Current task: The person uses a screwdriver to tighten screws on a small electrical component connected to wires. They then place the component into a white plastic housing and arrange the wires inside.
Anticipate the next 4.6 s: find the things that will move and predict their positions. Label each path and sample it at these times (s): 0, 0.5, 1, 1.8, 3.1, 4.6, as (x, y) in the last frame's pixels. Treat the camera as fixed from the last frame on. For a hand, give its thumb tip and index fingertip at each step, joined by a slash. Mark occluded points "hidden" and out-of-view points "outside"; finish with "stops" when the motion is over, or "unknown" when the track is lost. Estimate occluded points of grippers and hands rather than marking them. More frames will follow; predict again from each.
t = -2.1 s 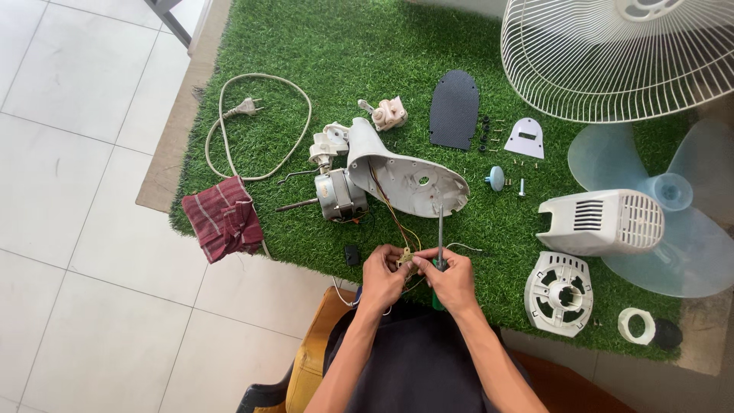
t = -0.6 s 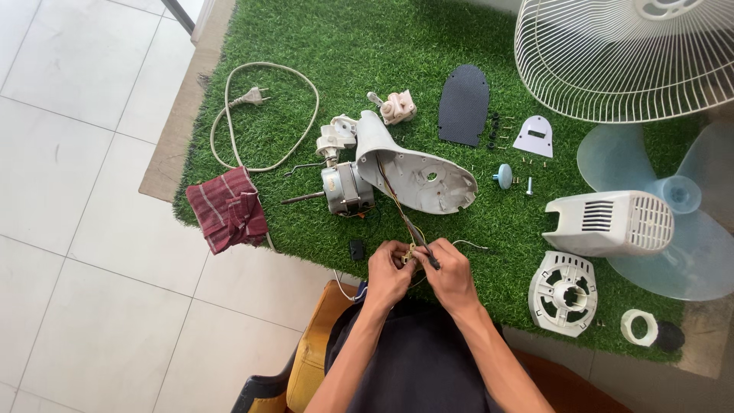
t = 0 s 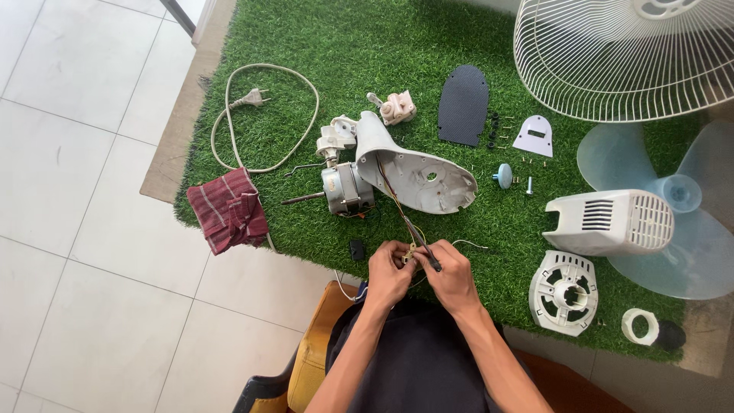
green-handled screwdriver: (430, 256) (430, 259) (429, 258) (427, 258) (440, 262) (451, 261)
right hand: (417, 255)/(419, 247) (418, 257)/(421, 247) (420, 256)/(421, 245) (419, 256)/(419, 247) (417, 271)/(423, 244) (425, 261)/(433, 242)

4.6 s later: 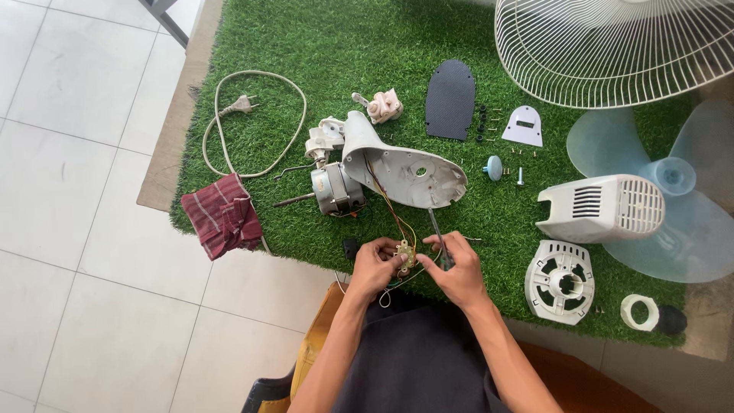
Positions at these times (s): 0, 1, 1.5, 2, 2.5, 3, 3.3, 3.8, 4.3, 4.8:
green-handled screwdriver: (445, 256) (461, 266) (525, 291) (463, 263) (449, 256) (442, 250) (439, 248) (436, 244) (434, 241) (433, 238)
right hand: (419, 257)/(426, 238) (450, 274)/(453, 232) (511, 301)/(497, 284) (438, 256)/(442, 253) (422, 248)/(428, 247) (415, 250)/(426, 235) (423, 251)/(430, 236) (432, 252)/(431, 232) (425, 246)/(437, 233) (425, 238)/(437, 228)

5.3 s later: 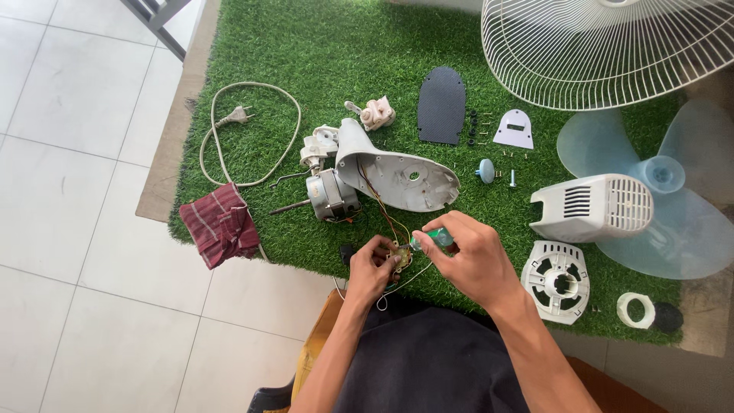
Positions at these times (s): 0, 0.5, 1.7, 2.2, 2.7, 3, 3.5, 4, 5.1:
green-handled screwdriver: (424, 241) (428, 245) (411, 250) (407, 245) (398, 251) (397, 249) (401, 249) (412, 264) (444, 288)
right hand: (418, 238)/(430, 230) (416, 243)/(427, 235) (413, 261)/(419, 243) (404, 247)/(409, 235) (404, 259)/(393, 236) (401, 254)/(397, 237) (400, 260)/(399, 243) (413, 275)/(408, 260) (450, 308)/(458, 285)

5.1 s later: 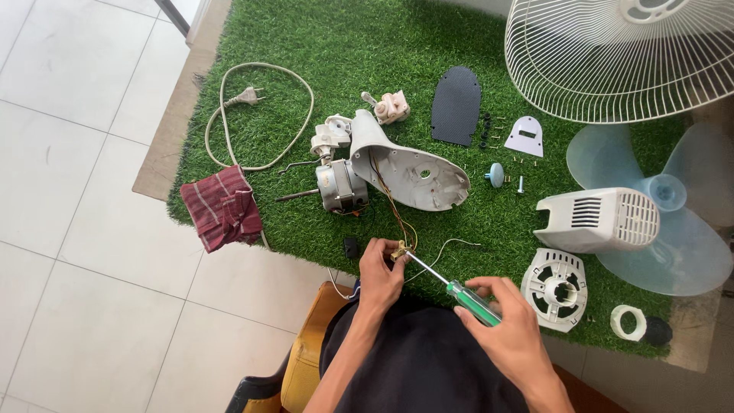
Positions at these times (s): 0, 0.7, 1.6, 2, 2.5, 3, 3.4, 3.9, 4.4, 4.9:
green-handled screwdriver: (454, 288) (458, 293) (460, 287) (460, 293) (455, 302) (460, 311) (464, 318) (459, 320) (461, 312) (463, 308)
right hand: (460, 308)/(468, 285) (469, 304)/(466, 307) (469, 292)/(473, 303) (468, 299)/(461, 297) (460, 318)/(462, 308) (478, 314)/(462, 323) (482, 318)/(460, 333) (459, 337)/(459, 327) (476, 323)/(464, 315) (474, 322)/(469, 316)

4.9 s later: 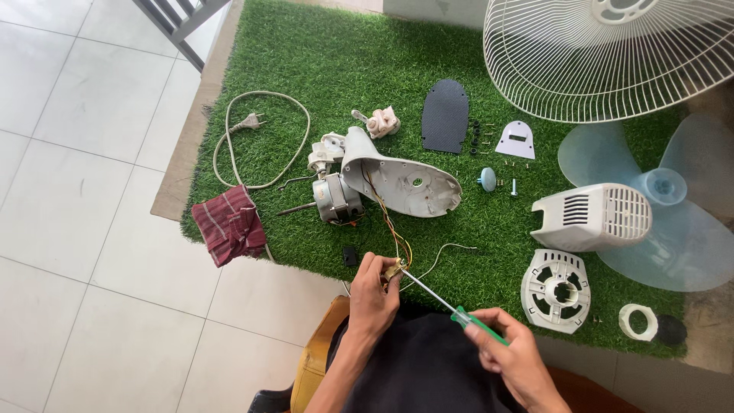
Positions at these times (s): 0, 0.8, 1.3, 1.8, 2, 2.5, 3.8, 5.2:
right hand: (471, 328)/(468, 322) (471, 333)/(476, 321) (477, 335)/(479, 324) (472, 338)/(480, 328) (467, 335)/(468, 321) (464, 336)/(472, 316) (472, 315)/(460, 322) (468, 315)/(454, 332)

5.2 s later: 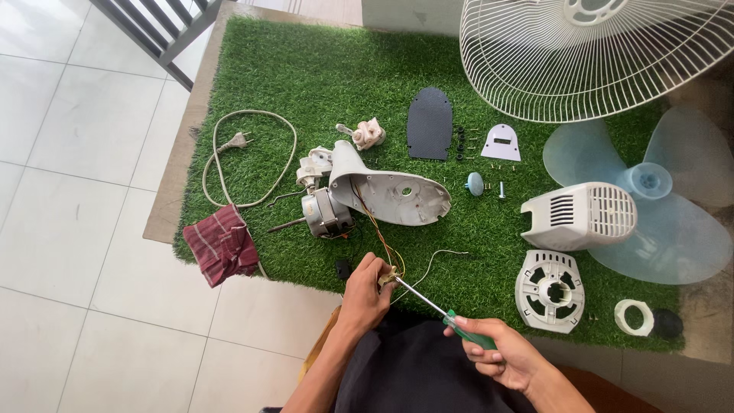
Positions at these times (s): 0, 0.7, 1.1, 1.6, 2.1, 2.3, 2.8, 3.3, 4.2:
green-handled screwdriver: (450, 319) (497, 227) (451, 164) (438, 161) (454, 151) (472, 151) (428, 247) (433, 253) (431, 262)
small yellowish wired switch: (388, 276) (388, 270) (389, 269) (389, 263) (389, 261) (388, 260) (388, 261) (394, 261) (404, 257)
left hand: (395, 283)/(386, 275) (387, 270)/(383, 258) (389, 269)/(384, 259) (389, 262)/(384, 253) (384, 259)/(383, 251) (379, 258)/(382, 251) (386, 259)/(381, 249) (396, 261)/(388, 251) (406, 261)/(400, 250)
right hand: (462, 318)/(449, 335) (481, 249)/(486, 251) (451, 177)/(455, 179) (449, 179)/(452, 182) (453, 173)/(456, 172) (458, 174)/(458, 171) (411, 273)/(411, 270) stops

